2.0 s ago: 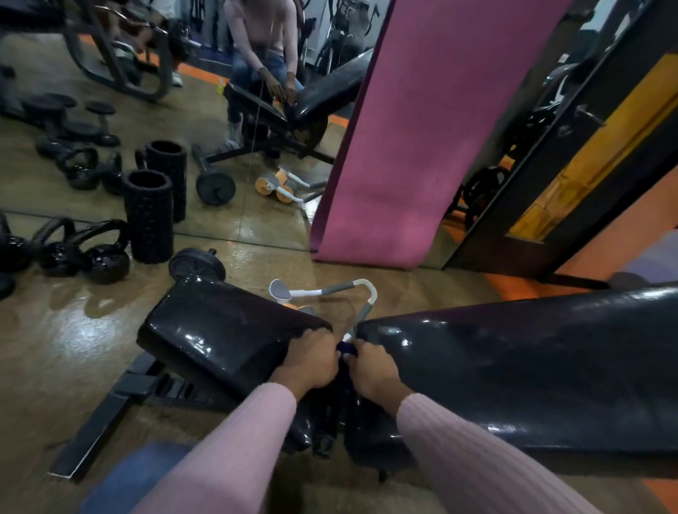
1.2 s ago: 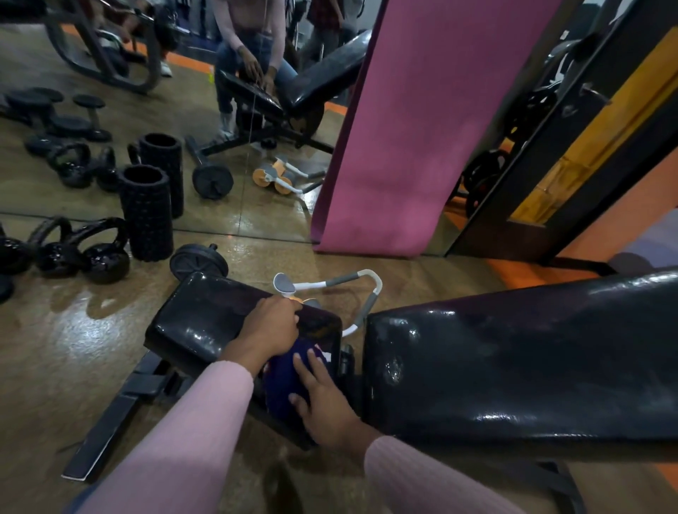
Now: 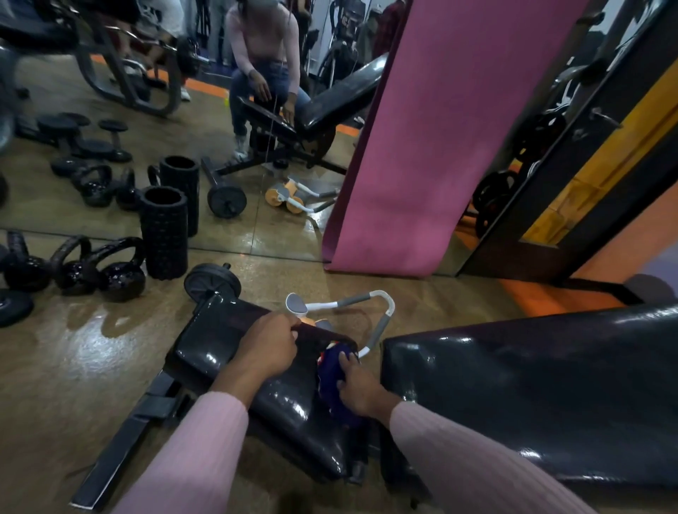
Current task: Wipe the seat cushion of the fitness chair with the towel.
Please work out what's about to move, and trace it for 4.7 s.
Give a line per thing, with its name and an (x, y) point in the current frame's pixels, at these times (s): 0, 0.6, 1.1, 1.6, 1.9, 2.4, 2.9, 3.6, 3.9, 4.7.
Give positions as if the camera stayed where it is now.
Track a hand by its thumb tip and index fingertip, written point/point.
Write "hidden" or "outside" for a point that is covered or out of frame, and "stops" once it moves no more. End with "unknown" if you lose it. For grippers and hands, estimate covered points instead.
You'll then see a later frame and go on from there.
dark blue towel: (337, 382) (325, 352) (327, 357) (316, 351) (335, 359) (336, 357) (325, 356) (296, 350) (309, 357) (305, 404)
left hand: (293, 330)/(300, 323) (290, 320)/(299, 311) (242, 316)/(235, 294) (215, 327)/(204, 300) (213, 327)/(203, 299) (213, 327)/(197, 301) (213, 327)/(199, 300) (208, 310)/(203, 300) stops
right hand: (340, 381)/(343, 348) (324, 364)/(322, 329) (330, 363)/(326, 329) (316, 358)/(307, 323) (337, 353)/(332, 324) (336, 353)/(326, 324) (326, 348)/(317, 317) (287, 371)/(282, 323) (306, 361)/(301, 322) (310, 431)/(283, 383)

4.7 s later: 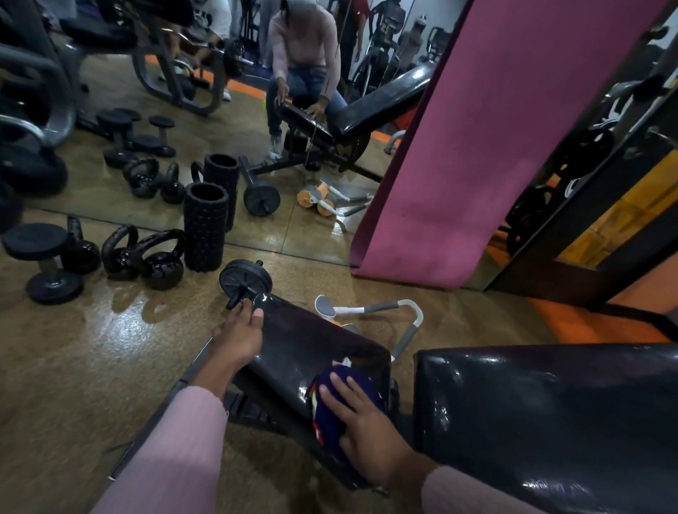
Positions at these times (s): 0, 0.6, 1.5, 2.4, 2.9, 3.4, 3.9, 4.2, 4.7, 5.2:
dark blue towel: (342, 408) (345, 390) (310, 371) (290, 365) (285, 357) (287, 335) (308, 339) (282, 345) (287, 355) (299, 368)
left hand: (258, 308)/(248, 298) (259, 308)/(250, 299) (245, 293)/(256, 310) (223, 282)/(250, 303) (217, 281)/(256, 301) (215, 272)/(255, 301) (231, 266)/(250, 287) (226, 272)/(257, 293) (219, 268)/(252, 299) (224, 272)/(253, 300)
right hand: (346, 436)/(323, 385) (348, 401)/(327, 358) (301, 379)/(287, 347) (277, 374)/(261, 344) (272, 369)/(256, 337) (277, 351)/(263, 317) (296, 342)/(285, 310) (269, 366)/(248, 330) (272, 375)/(252, 342) (285, 390)/(269, 358)

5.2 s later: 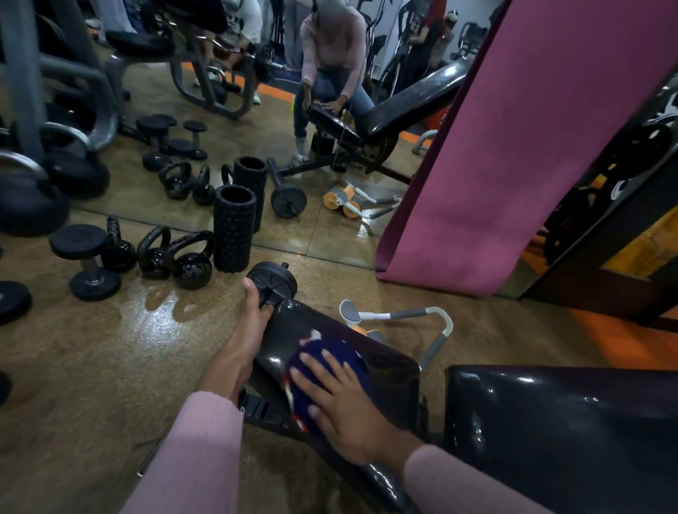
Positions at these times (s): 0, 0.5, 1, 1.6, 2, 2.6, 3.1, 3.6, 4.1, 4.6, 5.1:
dark blue towel: (325, 382) (339, 398) (363, 428) (380, 412) (392, 444) (402, 445) (400, 413) (403, 395) (406, 393) (403, 384) (358, 382)
left hand: (251, 279)/(279, 306) (295, 302)/(276, 302) (299, 320)/(274, 305) (299, 323)/(276, 307) (317, 323)/(287, 310) (322, 327)/(289, 313) (307, 311)/(279, 307) (303, 307)/(282, 303) (311, 313)/(283, 305) (297, 298)/(295, 308) (302, 302)/(289, 301)
right hand: (310, 404)/(294, 370) (324, 422)/(311, 386) (348, 447)/(333, 412) (361, 419)/(355, 382) (377, 447)/(366, 413) (388, 433)/(384, 397) (385, 401)/(384, 369) (390, 386)/(388, 356) (393, 387)/(392, 355) (387, 380)/(382, 354) (346, 392)/(335, 358)

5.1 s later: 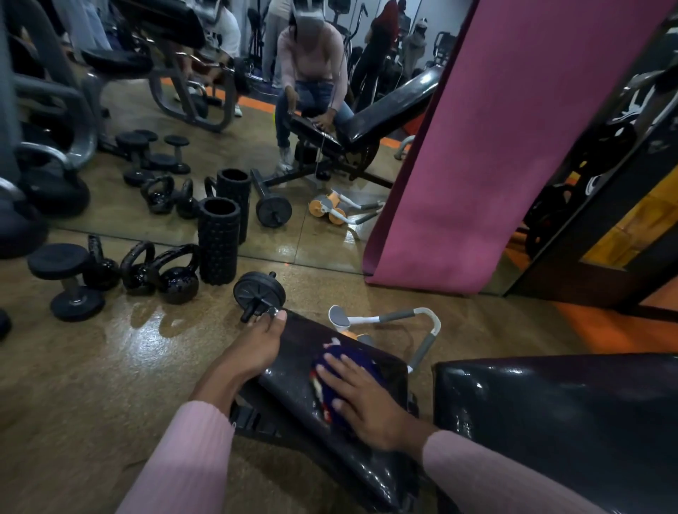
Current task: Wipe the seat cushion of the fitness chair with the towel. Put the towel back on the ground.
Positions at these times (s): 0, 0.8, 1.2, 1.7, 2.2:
dark blue towel: (345, 384) (307, 341) (444, 382) (461, 409) outside
left hand: (286, 309)/(274, 309) (276, 294)/(285, 312) (316, 311)/(295, 304) (432, 396)/(423, 380) outside
right hand: (334, 395)/(322, 362) (278, 347)/(275, 314) (446, 372)/(430, 352) (451, 390)/(440, 359) outside/(519, 471)

